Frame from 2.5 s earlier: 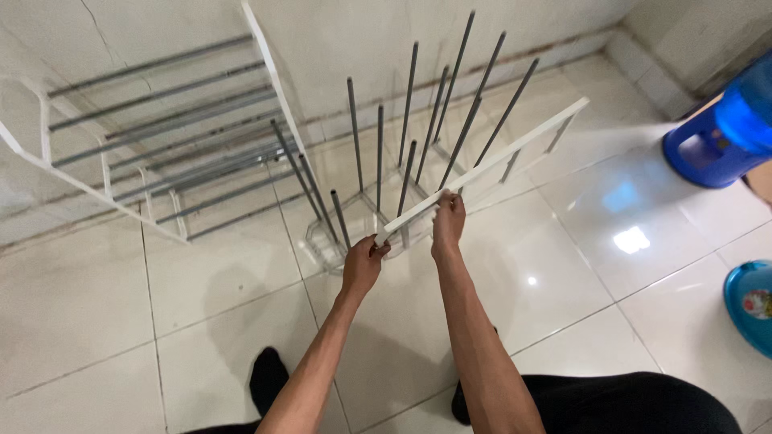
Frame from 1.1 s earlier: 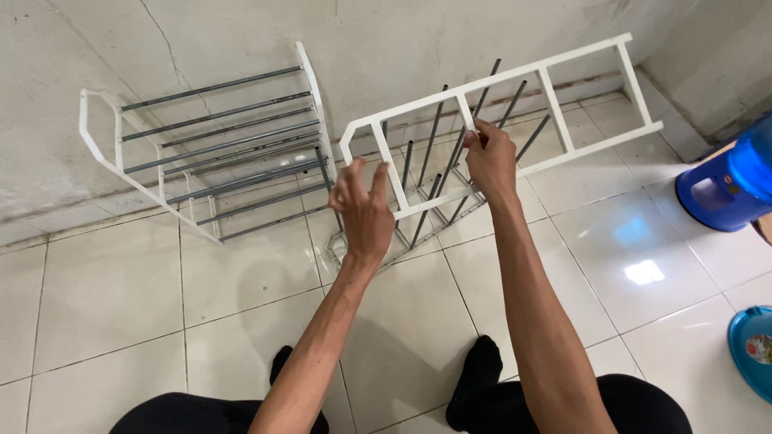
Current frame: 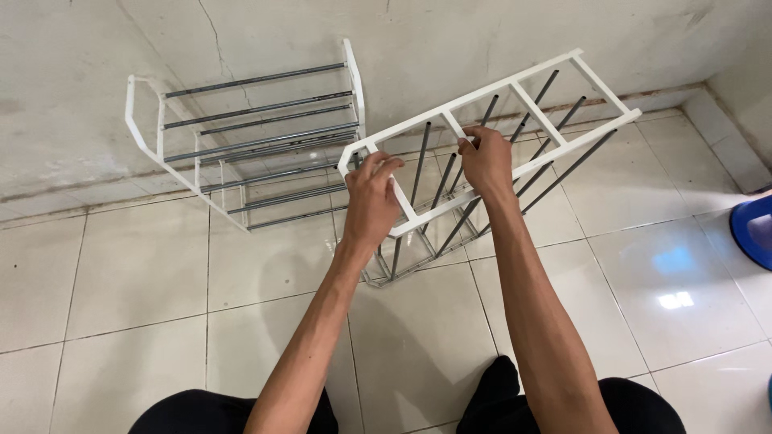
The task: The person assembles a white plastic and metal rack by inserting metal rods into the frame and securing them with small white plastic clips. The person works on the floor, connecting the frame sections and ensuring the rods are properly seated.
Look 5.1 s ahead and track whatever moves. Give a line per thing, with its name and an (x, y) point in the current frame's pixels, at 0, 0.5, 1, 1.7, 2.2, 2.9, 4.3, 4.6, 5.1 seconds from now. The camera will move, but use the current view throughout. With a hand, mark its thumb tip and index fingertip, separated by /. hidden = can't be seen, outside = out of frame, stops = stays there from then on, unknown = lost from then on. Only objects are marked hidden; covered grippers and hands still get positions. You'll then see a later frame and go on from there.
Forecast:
white plastic ladder-shaped side frame: (485, 142) (482, 148) (484, 149) (471, 146) (461, 147) (444, 154) (437, 170) (443, 169) (449, 165)
rack section with upright metal rods: (444, 205) (444, 205) (444, 205) (448, 196) (450, 198) (440, 217) (430, 226) (435, 223) (441, 219)
left hand: (390, 188)/(401, 167) (358, 196)/(349, 150) (366, 198)/(375, 170) (463, 199)/(459, 171) (476, 196)/(473, 172) (423, 202)/(432, 185) (414, 165)/(413, 172) (418, 168)/(418, 177) (423, 162)/(423, 166)
right hand: (461, 140)/(464, 129) (457, 145)/(457, 135) (457, 145)/(458, 136) (473, 141)/(471, 129) (523, 145)/(527, 130) (495, 171)/(503, 160) (484, 166)/(495, 166) (491, 168)/(504, 166) (496, 175)/(506, 176)

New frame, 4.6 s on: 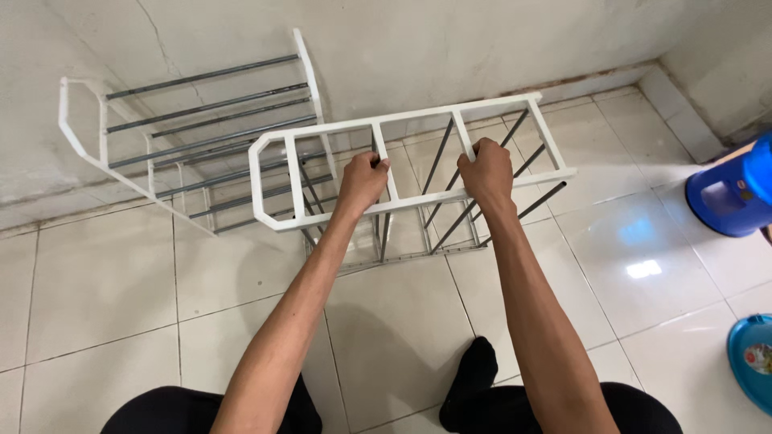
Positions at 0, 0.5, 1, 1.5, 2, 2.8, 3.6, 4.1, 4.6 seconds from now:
white plastic ladder-shaped side frame: (413, 160) (418, 155) (417, 155) (414, 158) (414, 158) (420, 157) (427, 146) (412, 145) (413, 151)
rack section with upright metal rods: (408, 217) (413, 212) (411, 218) (410, 220) (408, 218) (412, 218) (423, 203) (407, 204) (408, 213)
left hand: (387, 161)/(388, 170) (391, 155)/(392, 158) (390, 154)/(390, 160) (389, 155)/(390, 162) (389, 157)/(388, 165) (391, 152)/(389, 163) (459, 162)/(462, 140) (465, 193)/(478, 184) (463, 173)/(456, 147)
right hand: (461, 156)/(474, 152) (467, 162)/(477, 162) (467, 160)/(480, 156) (480, 154)/(476, 163) (480, 157)/(478, 164) (479, 158)/(474, 174) (485, 146)/(489, 142) (552, 163)/(560, 153) (555, 173)/(571, 155)

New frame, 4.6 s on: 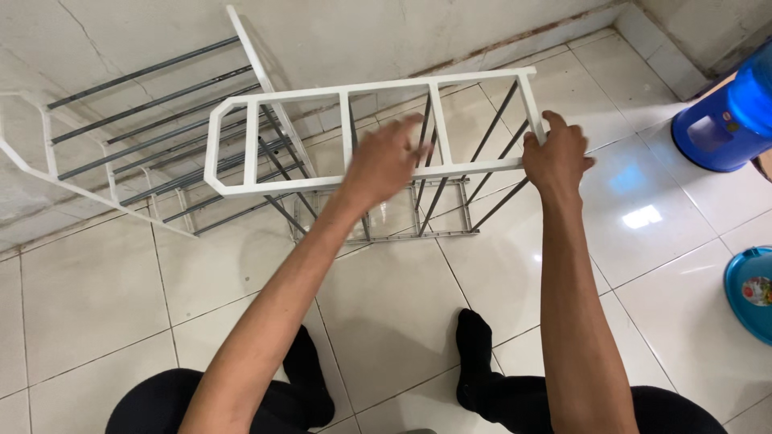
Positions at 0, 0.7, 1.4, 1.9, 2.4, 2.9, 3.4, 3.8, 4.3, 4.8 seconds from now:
white plastic ladder-shaped side frame: (380, 131) (380, 138) (327, 159) (282, 177) (276, 179) (278, 192) (276, 190) (275, 194) (265, 187) (263, 186)
rack section with upright metal rods: (384, 197) (386, 201) (343, 223) (307, 240) (301, 241) (307, 231) (310, 218) stops
left hand: (429, 150)/(420, 122) (358, 132)/(356, 137) (302, 150)/(308, 160) (255, 174)/(263, 179) (266, 147)/(232, 136) (373, 113)/(372, 95) (381, 103)/(393, 86) stops
right hand: (529, 139)/(545, 117) (435, 137)/(444, 126) (386, 152)/(390, 140) (335, 162)/(337, 149) (336, 151)/(346, 132) (429, 89)/(414, 77) (419, 106)/(411, 77) (414, 102)/(411, 92) (407, 103)/(407, 93) (408, 106)/(407, 94)

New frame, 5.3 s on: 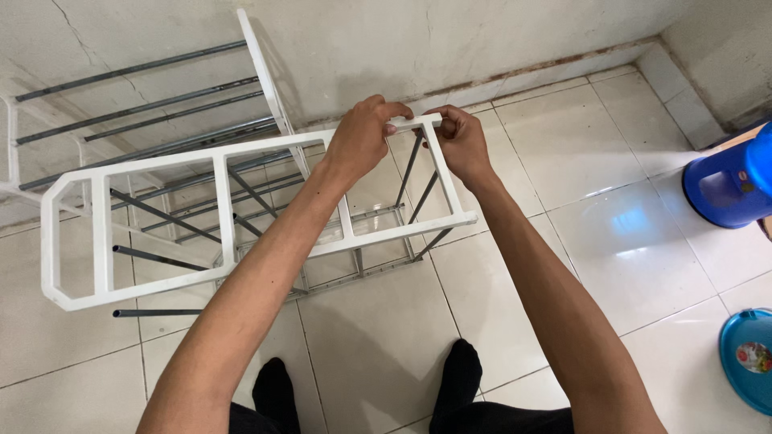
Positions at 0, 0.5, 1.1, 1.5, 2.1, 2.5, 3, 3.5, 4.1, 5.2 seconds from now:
white plastic ladder-shaped side frame: (263, 205) (262, 208) (270, 213) (272, 213) (270, 219) (270, 213) (265, 210) stops
left hand: (389, 130)/(409, 119) (382, 131)/(405, 122) (387, 130)/(404, 120) (378, 144)/(388, 124) (378, 142)/(382, 125) (378, 138)/(383, 121) (393, 124)/(380, 136) (390, 122)/(383, 132) (390, 123)/(380, 135) (422, 155)/(415, 151)
right hand: (426, 131)/(422, 120) (429, 109)/(417, 124) (425, 106)/(416, 127) (425, 108)/(417, 128) (426, 110)/(416, 127) (426, 108)/(415, 129) (422, 104)/(407, 127) (423, 105)/(411, 125) (420, 104)/(407, 129) (447, 151)/(429, 155)

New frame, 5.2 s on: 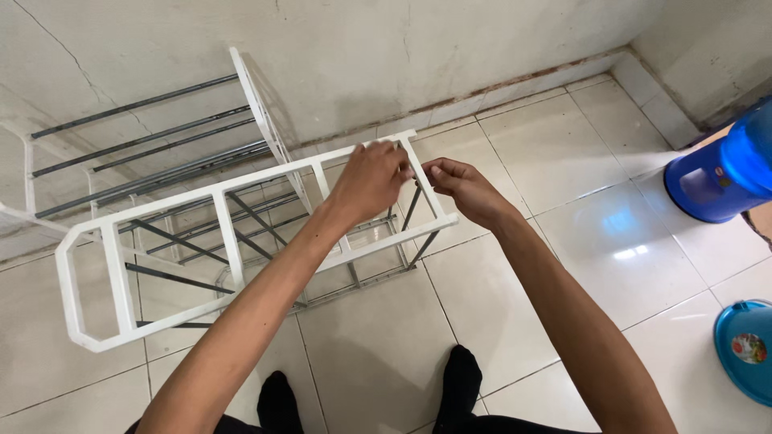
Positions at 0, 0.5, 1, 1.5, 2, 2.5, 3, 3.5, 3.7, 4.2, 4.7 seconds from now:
white plastic ladder-shaped side frame: (259, 235) (270, 236) (264, 226) (266, 227) (262, 225) (262, 223) stops
left hand: (410, 174)/(403, 170) (433, 247)/(426, 235) (420, 242)/(421, 233) (427, 240)/(429, 230) (419, 241)/(421, 231) (419, 242)/(421, 232) (419, 242)/(417, 236) (418, 240)/(419, 235) (417, 239)/(418, 233) (415, 242)/(414, 238) (401, 220)/(396, 217)
right hand: (433, 169)/(417, 173) (438, 180)/(426, 176) (421, 202)/(416, 186) (417, 191)/(409, 183) (415, 194)/(410, 183) (417, 190)/(410, 188) (413, 196)/(408, 182) (419, 192)/(419, 177) (419, 193)/(419, 176) (416, 195)/(417, 178) (421, 172)/(409, 187)

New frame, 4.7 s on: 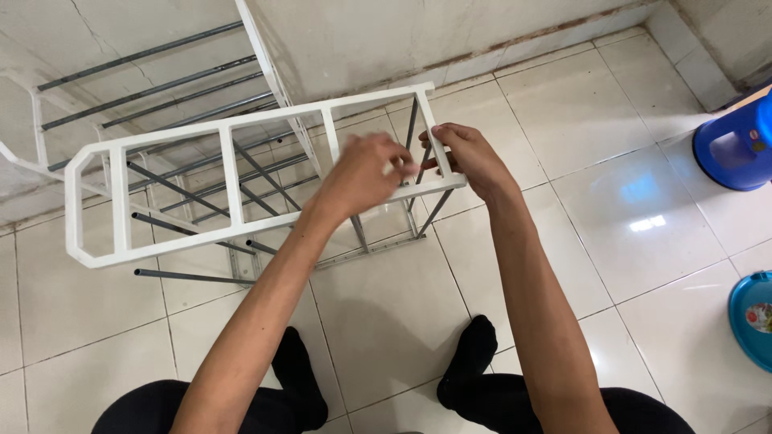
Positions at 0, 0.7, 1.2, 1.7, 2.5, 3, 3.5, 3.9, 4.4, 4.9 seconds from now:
left hand: (413, 174)/(407, 172) (361, 145)/(346, 95) (429, 196)/(428, 176) (426, 184)/(425, 176) (426, 189)/(421, 187) (431, 186)/(415, 188) (430, 192)/(414, 195) (423, 192)/(403, 200) (397, 155)/(403, 151) (317, 125)/(314, 85)
right hand: (435, 126)/(422, 142) (432, 126)/(423, 148) (476, 129)/(447, 132) (453, 179)/(447, 177) (475, 169)/(449, 169) (450, 160)/(455, 148) (456, 159)/(446, 164) (455, 159)/(462, 148) (449, 149)/(476, 124) (367, 126)/(355, 99)

